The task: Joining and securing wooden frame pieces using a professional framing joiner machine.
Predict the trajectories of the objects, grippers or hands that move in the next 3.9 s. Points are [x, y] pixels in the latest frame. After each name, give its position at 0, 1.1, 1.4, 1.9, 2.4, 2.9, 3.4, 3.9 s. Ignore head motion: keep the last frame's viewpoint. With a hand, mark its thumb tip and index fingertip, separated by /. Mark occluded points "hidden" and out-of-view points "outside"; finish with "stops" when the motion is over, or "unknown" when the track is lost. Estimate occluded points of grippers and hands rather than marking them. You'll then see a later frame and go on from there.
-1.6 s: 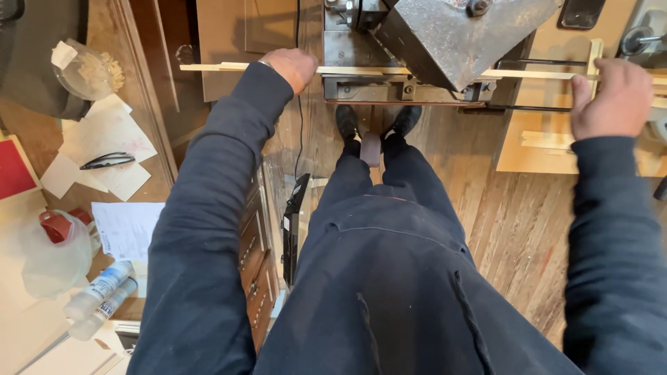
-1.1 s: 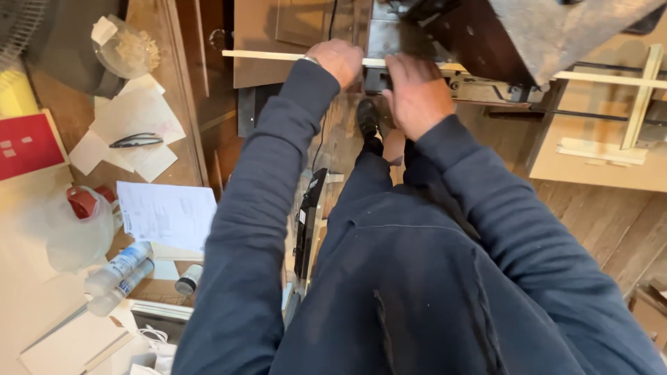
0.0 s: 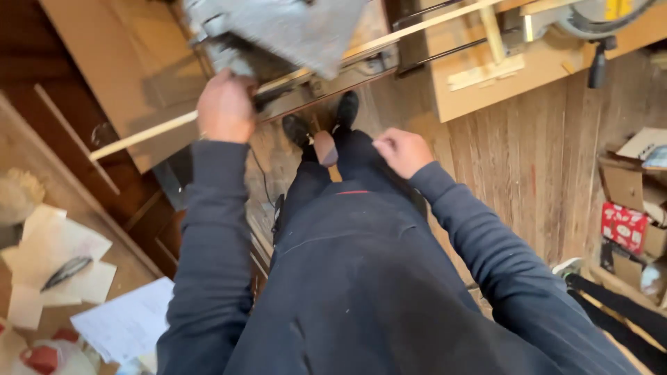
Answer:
long thin wooden strip: [333, 60] [393, 47] [372, 65] [312, 81] stops
small wooden block: [377, 144] [445, 119] [345, 163] [295, 94] [292, 86] [287, 94] hidden hidden
left hand: [246, 92]/[256, 87] [229, 140]/[210, 107] [261, 105]/[256, 96] [265, 92]/[258, 79] [258, 82]/[256, 76] [256, 84]/[261, 78] [254, 87]/[262, 83] [270, 92]/[265, 90]
right hand: [378, 143]/[381, 140] [472, 109]/[469, 106] [371, 155]/[364, 147] [279, 95]/[276, 92] [281, 118]/[281, 90] [288, 125]/[282, 92] stops

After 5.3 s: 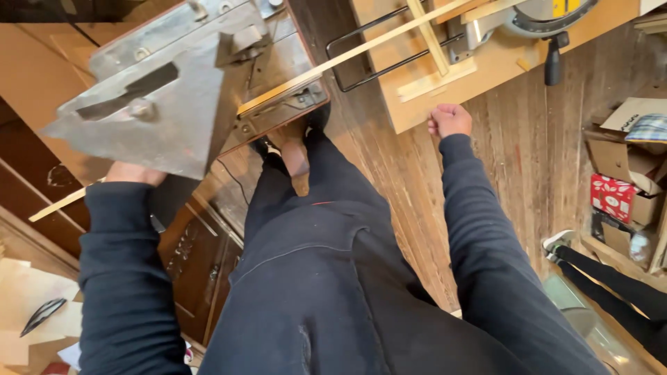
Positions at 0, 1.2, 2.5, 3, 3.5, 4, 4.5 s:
long thin wooden strip: [292, 83] [303, 79] [256, 102] [257, 100] [256, 98] [251, 97] [285, 77]
short wooden frame strips: hidden hidden [166, 141] [169, 140] [167, 138] [167, 135] [177, 130]
left hand: [179, 152]/[176, 129] [184, 134]/[189, 118] [208, 122]/[207, 115] [213, 119]/[209, 115] [213, 116]/[212, 109] [215, 108]/[224, 100] [219, 110]/[219, 106]
right hand: [434, 106]/[437, 106] [438, 113]/[439, 114] [325, 67]/[326, 55] [322, 80]/[319, 56] [323, 81]/[317, 59] [323, 65]/[324, 53] [299, 88]/[295, 65]

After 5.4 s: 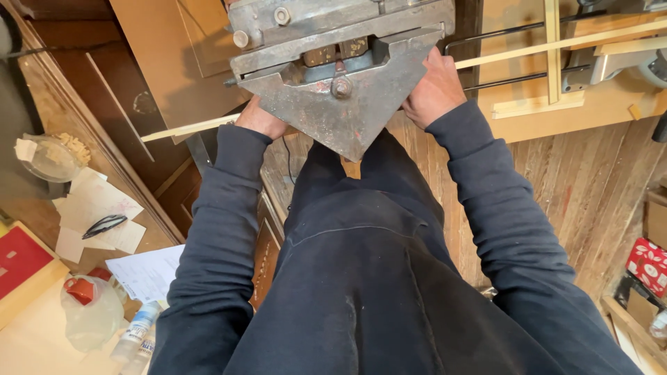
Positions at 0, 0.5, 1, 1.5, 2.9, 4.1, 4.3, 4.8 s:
long thin wooden strip: [406, 81] [402, 78] [395, 75] [369, 75] [363, 69] [370, 67] [371, 66] [380, 67]
short wooden frame strips: [266, 114] [266, 111] [267, 105] [256, 105] [242, 104] [250, 100] stops
left hand: [296, 107]/[299, 97] [297, 99]/[304, 86] [310, 91]/[315, 85] [312, 90]/[318, 80] [297, 86]/[304, 80] [300, 86]/[306, 79] [300, 87]/[305, 81] [292, 93]/[294, 86]
right hand: [395, 96]/[391, 76] [395, 94]/[387, 82] [386, 96]/[381, 76] [384, 86]/[387, 58] [387, 84]/[383, 73] [383, 82]/[383, 76] [384, 82]/[383, 74] [381, 81]/[378, 72]

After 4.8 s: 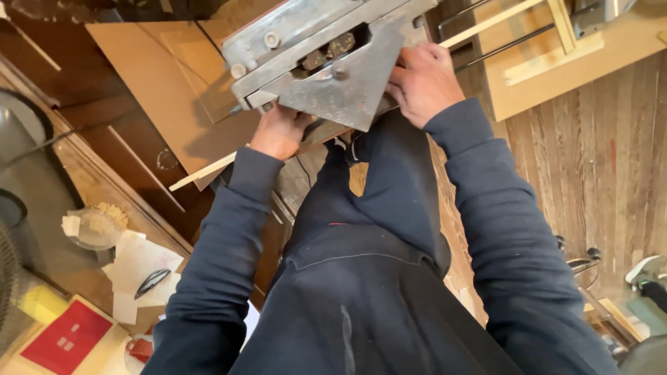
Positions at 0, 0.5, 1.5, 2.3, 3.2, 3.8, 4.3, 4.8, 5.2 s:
long thin wooden strip: [386, 75] [388, 74] [368, 84] [374, 79] [370, 88] [372, 85] [370, 85] [370, 84] [375, 85]
left hand: [308, 121]/[308, 114] [314, 117]/[312, 101] [311, 111]/[316, 102] [311, 112]/[316, 101] [317, 113]/[322, 104] stops

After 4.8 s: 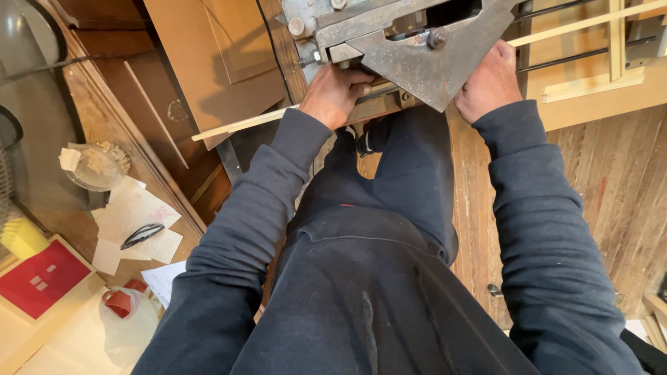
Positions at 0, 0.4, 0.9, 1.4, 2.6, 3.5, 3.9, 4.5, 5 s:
long thin wooden strip: [422, 70] [426, 72] [436, 70] [445, 68] [466, 59] [626, 1] stops
short wooden frame strips: [307, 108] [307, 111] [322, 115] [305, 126] [318, 119] [347, 192] [350, 207] [355, 220] [380, 218]
small wooden block: hidden hidden hidden hidden [571, 103] [579, 72] [399, 159] [406, 170] hidden
left hand: [367, 87]/[369, 80] [367, 87]/[371, 80] [370, 94]/[372, 85] [349, 102]/[352, 92] [348, 114]/[345, 99] [349, 161]/[358, 145] [352, 174]/[369, 166] [375, 194]/[388, 168] [402, 199]/[413, 166]
right hand: [454, 79]/[447, 71] [455, 75]/[450, 67] [454, 81]/[453, 68] [457, 78]/[457, 64] [497, 56]/[494, 50] [574, 80]/[571, 77] [388, 172]/[385, 157] [394, 176]/[386, 166] [418, 173]/[412, 167]

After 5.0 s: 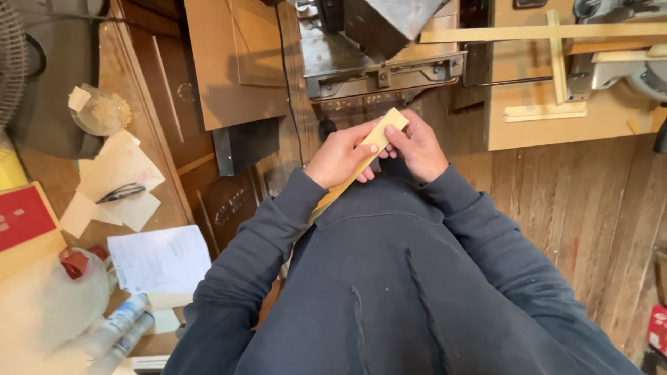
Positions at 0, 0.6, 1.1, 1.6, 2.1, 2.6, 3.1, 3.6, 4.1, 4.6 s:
short wooden frame strips: [349, 167] [411, 167] [429, 170] [418, 170] [404, 166] [386, 154] [384, 171] [412, 174] [413, 178] [426, 175]
small wooden block: hidden hidden hidden [498, 139] hidden hidden hidden [447, 137] [428, 148] [396, 168]
left hand: [373, 143]/[387, 116] [409, 174]/[419, 150] [430, 185]/[421, 189] [414, 178]/[408, 175] [422, 174]/[413, 172] [394, 185]/[383, 180] [387, 185]/[377, 158] [408, 185]/[403, 159] [408, 193]/[406, 161] [414, 189]/[411, 159]
right hand: [391, 124]/[386, 122] [457, 116]/[453, 118] [473, 118]/[469, 120] [514, 110]/[502, 126] [461, 195]/[457, 183] [455, 186]/[457, 163] [457, 186]/[456, 167] [457, 132]/[447, 125] [433, 156]/[430, 142] [392, 185]/[396, 176]

